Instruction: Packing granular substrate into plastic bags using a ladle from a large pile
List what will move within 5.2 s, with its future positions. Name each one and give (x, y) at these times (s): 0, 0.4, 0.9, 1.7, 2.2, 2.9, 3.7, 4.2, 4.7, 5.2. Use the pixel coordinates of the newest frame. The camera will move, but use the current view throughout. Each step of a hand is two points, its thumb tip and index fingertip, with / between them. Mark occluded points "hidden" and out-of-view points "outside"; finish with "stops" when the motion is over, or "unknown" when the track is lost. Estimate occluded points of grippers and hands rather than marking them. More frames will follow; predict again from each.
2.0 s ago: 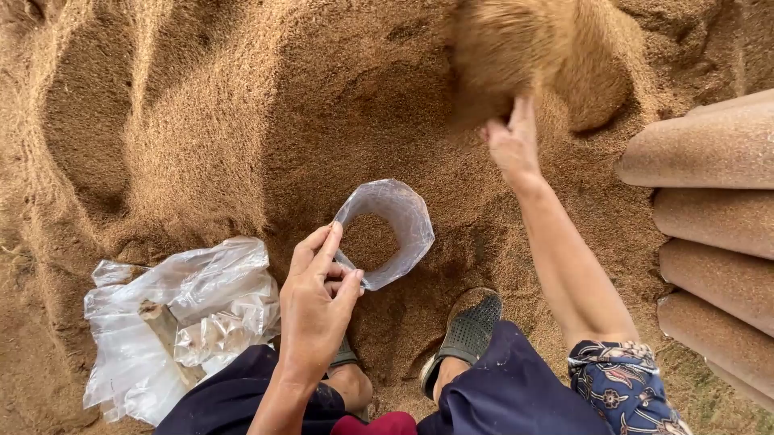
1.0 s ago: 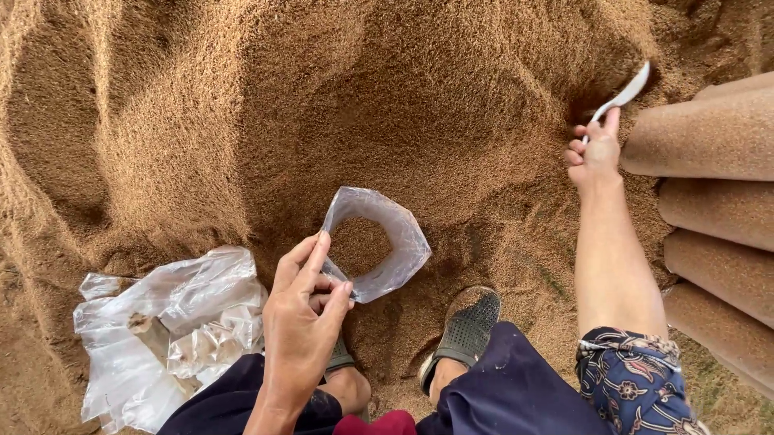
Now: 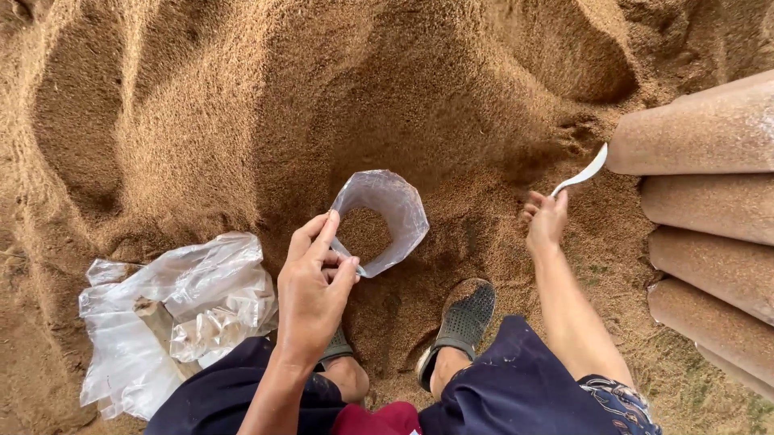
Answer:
white plastic ladle: (584, 174) (584, 166) (483, 63) (531, 96) (384, 184) (551, 180) (394, 186) (570, 160) (469, 106) (419, 162)
right hand: (552, 195)/(566, 187) (549, 189)/(573, 171) (477, 115)/(468, 100) (518, 137)/(525, 110) (441, 218)/(408, 186) (524, 202)/(538, 188) (442, 217)/(425, 193) (538, 182)/(557, 173) (477, 160)/(465, 134) (455, 199)/(442, 184)

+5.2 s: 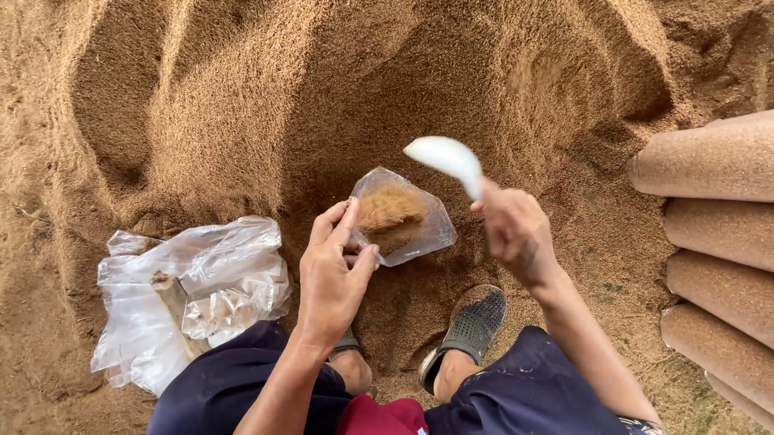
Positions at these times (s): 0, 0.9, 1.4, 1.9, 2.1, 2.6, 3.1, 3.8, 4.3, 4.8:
white plastic ladle: (453, 162) (511, 136) (446, 164) (613, 131) (570, 104) (458, 160) (594, 152) (508, 134) (426, 194) (597, 127)
open clear plastic bag of substrate: (400, 217) (400, 219) (398, 222) (399, 220) (399, 218) (399, 228) (394, 229) (396, 229) (395, 234) (391, 228)
right hand: (485, 204)/(475, 187) (504, 197)/(498, 170) (477, 204)/(463, 190) (585, 157)/(596, 146) (551, 146)/(555, 125) (482, 225)/(468, 193) (564, 190)/(579, 173) (502, 211)/(501, 181) (475, 230)/(455, 216) (570, 161)/(584, 144)

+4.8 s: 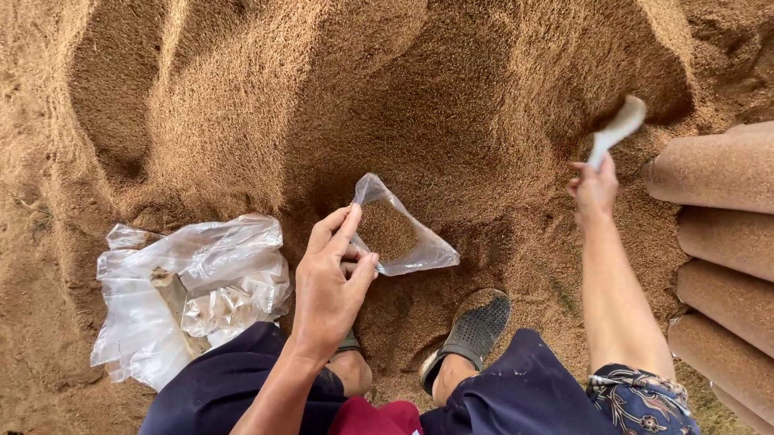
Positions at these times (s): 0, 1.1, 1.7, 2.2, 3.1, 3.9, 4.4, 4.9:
white plastic ladle: (616, 129) (413, 235) (622, 208) (540, 146) (464, 166) (545, 137) (484, 180) (503, 191)
open clear plastic bag of substrate: (399, 230) (401, 259) (404, 236) (407, 234) (407, 237) (410, 232) (413, 241) (407, 243)
left hand: (372, 259)/(356, 204) (375, 263)/(363, 214) (374, 266)/(360, 212) (377, 266)/(364, 210) (378, 268)/(361, 213) (379, 263)/(364, 209) (383, 269)/(367, 216) (376, 270)/(360, 216)
right hand: (585, 163)/(601, 146) (485, 275)/(451, 245) (589, 232)/(609, 222) (525, 195)/(525, 171) (497, 215)/(483, 204) (535, 184)/(535, 158) (514, 247)/(497, 211) (539, 239)/(529, 218)

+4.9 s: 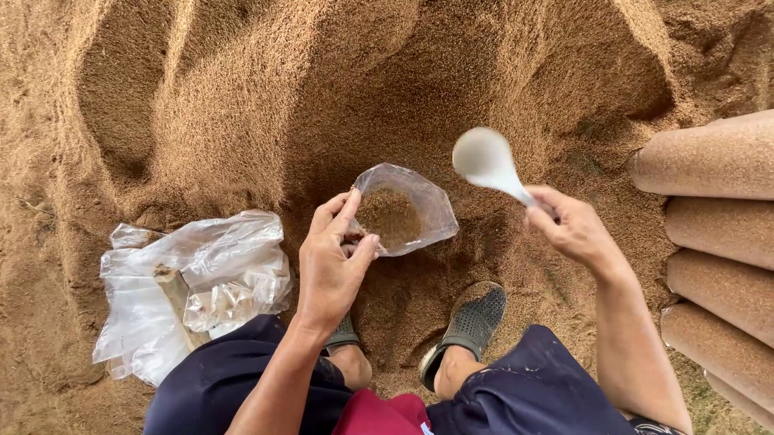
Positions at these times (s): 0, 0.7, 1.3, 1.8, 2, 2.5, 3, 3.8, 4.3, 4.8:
white plastic ladle: (493, 168) (506, 134) (418, 190) (580, 184) (525, 157) (466, 136) (517, 111) (512, 121) (413, 192) (584, 194)
open clear plastic bag of substrate: (403, 211) (402, 213) (407, 219) (403, 207) (407, 208) (408, 211) (400, 211) (405, 209) (405, 230) (405, 212)
right hand: (530, 212)/(519, 193) (519, 164)/(514, 159) (482, 201)/(469, 196) (552, 212)/(555, 207) (511, 190)/(508, 183) (486, 197)/(474, 184) (512, 158)/(512, 140) (506, 166)/(502, 156) (463, 222)/(447, 203) (550, 222)/(567, 208)

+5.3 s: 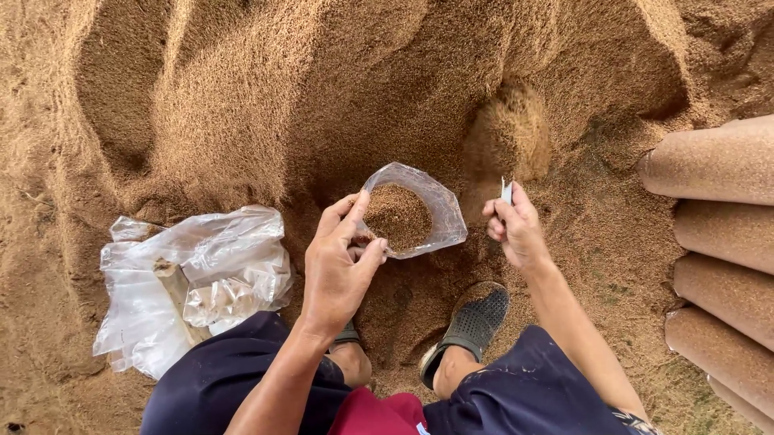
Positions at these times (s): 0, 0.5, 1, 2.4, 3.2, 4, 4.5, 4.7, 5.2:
white plastic ladle: (513, 151) (448, 180) (602, 140) (584, 95) (536, 103) (421, 192) (422, 157) (400, 213) (444, 208)
open clear plastic bag of substrate: (412, 211) (407, 223) (410, 214) (413, 213) (408, 219) (414, 232) (395, 238) (390, 288) (425, 287)
left hand: (383, 244)/(365, 189) (383, 244)/(367, 193) (380, 248)/(363, 194) (381, 247)/(365, 193) (375, 250)/(364, 194) (383, 241)/(375, 192) (354, 236)/(360, 214) (341, 281)/(358, 264) (382, 304)/(385, 285)
right hand: (498, 199)/(504, 175) (479, 238)/(467, 198) (564, 177)/(583, 159) (555, 142)/(563, 125) (531, 144)/(529, 137) (490, 241)/(480, 217) (438, 227)/(441, 223) (435, 275)/(437, 275) (470, 268)/(474, 266)

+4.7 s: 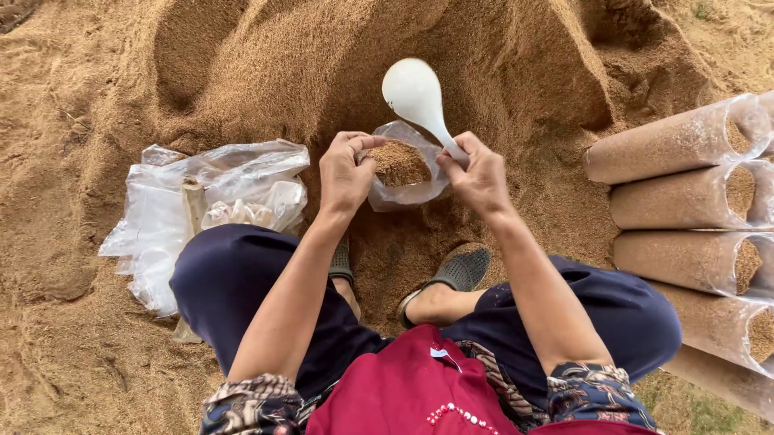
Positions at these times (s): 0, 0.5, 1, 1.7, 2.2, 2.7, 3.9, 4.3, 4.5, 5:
white plastic ladle: (421, 104) (433, 144) (419, 144) (412, 137) (402, 150) (436, 138) (406, 153) (407, 158) (411, 155) (395, 140)
open clear plastic bag of substrate: (404, 169) (417, 204) (417, 204) (406, 203) (405, 209) (408, 211) (407, 213) (404, 211) (402, 207) (392, 191)
left hand: (369, 166)/(388, 143) (385, 214)/(390, 196) (384, 201)/(390, 192) (379, 208)/(377, 187) (374, 212)/(378, 198) (384, 208)/(367, 191) (377, 217)/(378, 213) (377, 213)/(374, 204) (374, 200)/(359, 193) (362, 187)/(359, 186)
right hand: (435, 157)/(437, 156) (448, 191)/(450, 193) (444, 192)/(445, 191) (430, 190)/(434, 186) (417, 196)/(424, 197) (439, 187)/(446, 190) (428, 197)/(434, 192) (429, 200)/(436, 194) (430, 192)/(441, 190) (417, 177)/(424, 174)

